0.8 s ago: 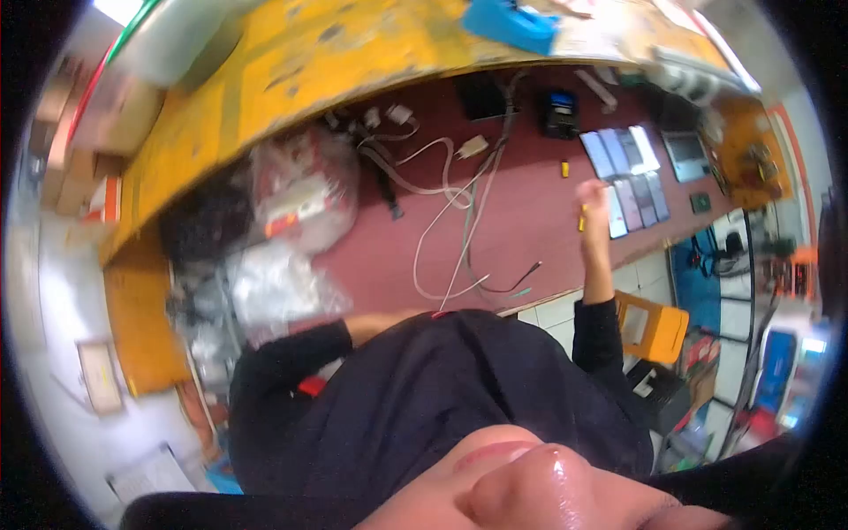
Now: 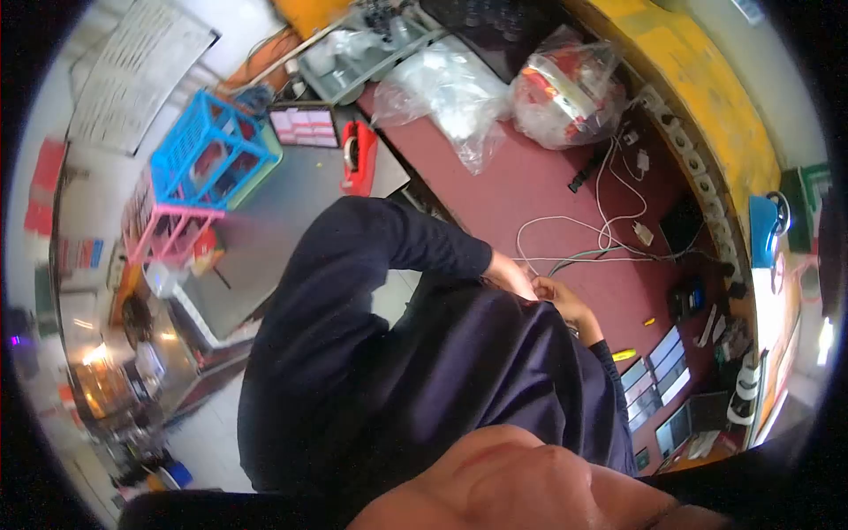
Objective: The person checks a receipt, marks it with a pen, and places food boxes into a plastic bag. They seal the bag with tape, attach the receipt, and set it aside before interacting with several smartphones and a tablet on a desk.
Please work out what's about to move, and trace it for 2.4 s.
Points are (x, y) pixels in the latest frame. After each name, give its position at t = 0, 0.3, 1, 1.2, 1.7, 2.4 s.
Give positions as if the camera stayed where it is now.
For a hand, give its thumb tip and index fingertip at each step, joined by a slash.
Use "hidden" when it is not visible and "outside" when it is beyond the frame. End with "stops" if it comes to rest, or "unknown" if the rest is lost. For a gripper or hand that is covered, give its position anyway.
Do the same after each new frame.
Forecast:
left hand: (535, 308)/(514, 305) (526, 358)/(520, 346) (411, 335)/(410, 337) (335, 339)/(347, 326) (260, 272)/(259, 265) (263, 258)/(253, 257)
right hand: (530, 309)/(526, 297) (525, 347)/(531, 339) (410, 336)/(405, 322) (359, 323)/(351, 310) (284, 178)/(283, 157) (296, 157)/(298, 134)

